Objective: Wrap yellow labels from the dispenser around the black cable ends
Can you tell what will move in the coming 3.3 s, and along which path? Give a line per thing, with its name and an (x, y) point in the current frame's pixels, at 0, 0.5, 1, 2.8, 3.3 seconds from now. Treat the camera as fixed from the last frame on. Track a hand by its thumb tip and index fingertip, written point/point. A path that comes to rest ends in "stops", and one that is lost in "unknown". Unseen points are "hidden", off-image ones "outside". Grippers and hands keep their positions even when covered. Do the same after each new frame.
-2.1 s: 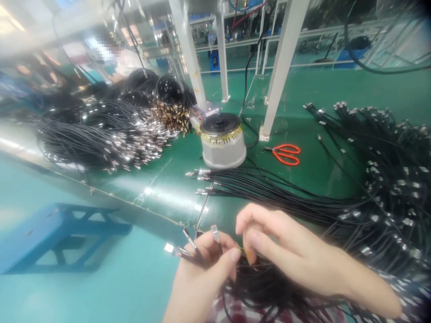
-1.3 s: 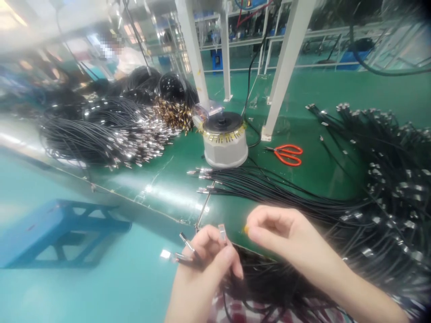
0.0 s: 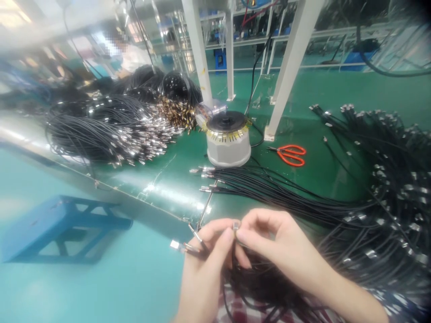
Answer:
bunch of black cables with metal plugs: (215, 256) (216, 255) (217, 255) (221, 232) (225, 239)
left hand: (234, 230)/(232, 226) (242, 238)/(236, 248) (244, 239)/(238, 249) (238, 238)/(233, 239) (245, 246)/(240, 247)
right hand: (234, 232)/(248, 245) (238, 231)/(244, 244) (234, 232)/(245, 241) (231, 309)/(242, 312) (236, 242)/(234, 239)

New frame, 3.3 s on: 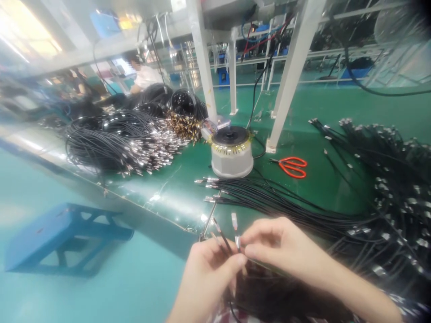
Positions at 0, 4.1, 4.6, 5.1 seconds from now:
yellow label: hidden (245, 128) (246, 128) (243, 209)
right hand: (241, 252)/(239, 249) (246, 121)/(249, 128) (247, 125)/(249, 127) (246, 209)/(248, 215)

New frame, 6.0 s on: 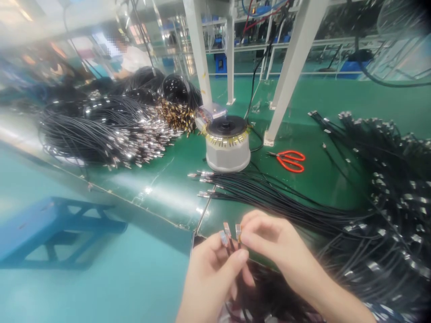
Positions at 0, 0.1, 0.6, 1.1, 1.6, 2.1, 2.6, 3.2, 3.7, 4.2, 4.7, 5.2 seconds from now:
bunch of black cables with metal plugs: (232, 251) (232, 252) (231, 253) (227, 252) (225, 252) (225, 253) (229, 253) (230, 253) (229, 258) (220, 258) (218, 246) (227, 253)
yellow label: (240, 237) (239, 238) (240, 236) (238, 237) (237, 237) (237, 232) (242, 236) (242, 239) (244, 243) (254, 219) hidden hidden
yellow label: hidden hidden hidden hidden hidden hidden (239, 223) (234, 230) (225, 216) (250, 201) (241, 207) (231, 214)
left hand: (249, 246)/(243, 249) (249, 247)/(243, 249) (241, 235)/(240, 255) (249, 245)/(237, 255) (247, 244)/(233, 252) (245, 241)/(239, 249) (250, 243)/(247, 253) (251, 247)/(245, 255) (252, 250)/(248, 263) (231, 239)/(229, 242) (234, 247)/(222, 249) (242, 248)/(234, 257)
right hand: (241, 237)/(248, 248) (240, 237)/(247, 248) (241, 235)/(251, 251) (249, 224)/(239, 233) (242, 235)/(248, 246) (240, 231)/(247, 245) (242, 233)/(249, 245) (242, 240)/(247, 250) (246, 230)/(244, 245) (254, 211)/(253, 223) (238, 260)/(228, 243) (241, 223)/(241, 221)

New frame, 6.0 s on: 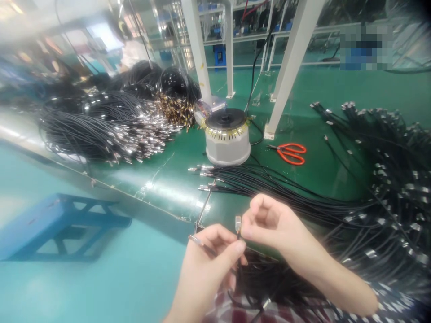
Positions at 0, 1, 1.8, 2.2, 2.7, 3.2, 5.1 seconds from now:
bunch of black cables with metal plugs: (232, 249) (231, 251) (224, 247) (225, 246) (228, 245) (229, 251) hidden
left hand: (247, 242)/(235, 253) (247, 242)/(235, 253) (236, 225)/(234, 250) (241, 235)/(232, 242) (240, 230)/(238, 244) (244, 245)/(237, 258) unknown
right hand: (238, 232)/(256, 221) (236, 228)/(261, 219) (248, 213)/(245, 216) (237, 226)/(243, 238) (235, 224)/(245, 237) (235, 241)/(243, 243) (246, 112)/(248, 119)

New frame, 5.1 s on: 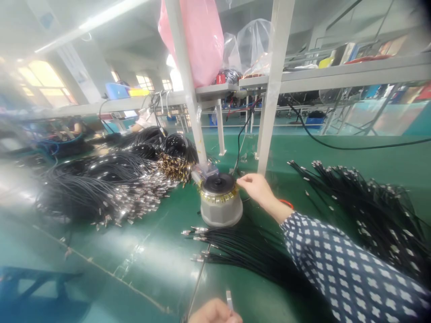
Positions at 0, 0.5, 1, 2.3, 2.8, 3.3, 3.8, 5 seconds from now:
yellow label: (236, 183) (236, 184) (244, 277) (238, 321) outside (242, 314) (240, 313) hidden
right hand: (237, 179)/(239, 184) (238, 183)/(239, 182) (246, 281)/(252, 289) outside (245, 318)/outside (243, 310)/outside (243, 314)/outside (246, 321)/outside

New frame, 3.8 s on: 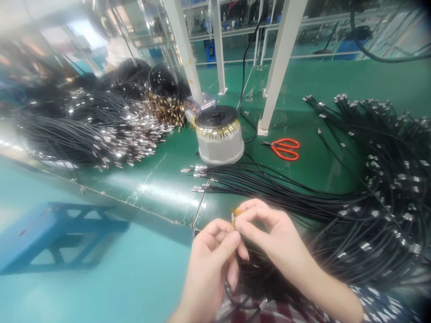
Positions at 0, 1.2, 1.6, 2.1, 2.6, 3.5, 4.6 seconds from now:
left hand: (239, 229)/(234, 241) (236, 232)/(227, 217) (238, 233)/(229, 220) (240, 235)/(231, 222) (230, 225)/(231, 224) (240, 233)/(229, 241) (231, 223)/(233, 233)

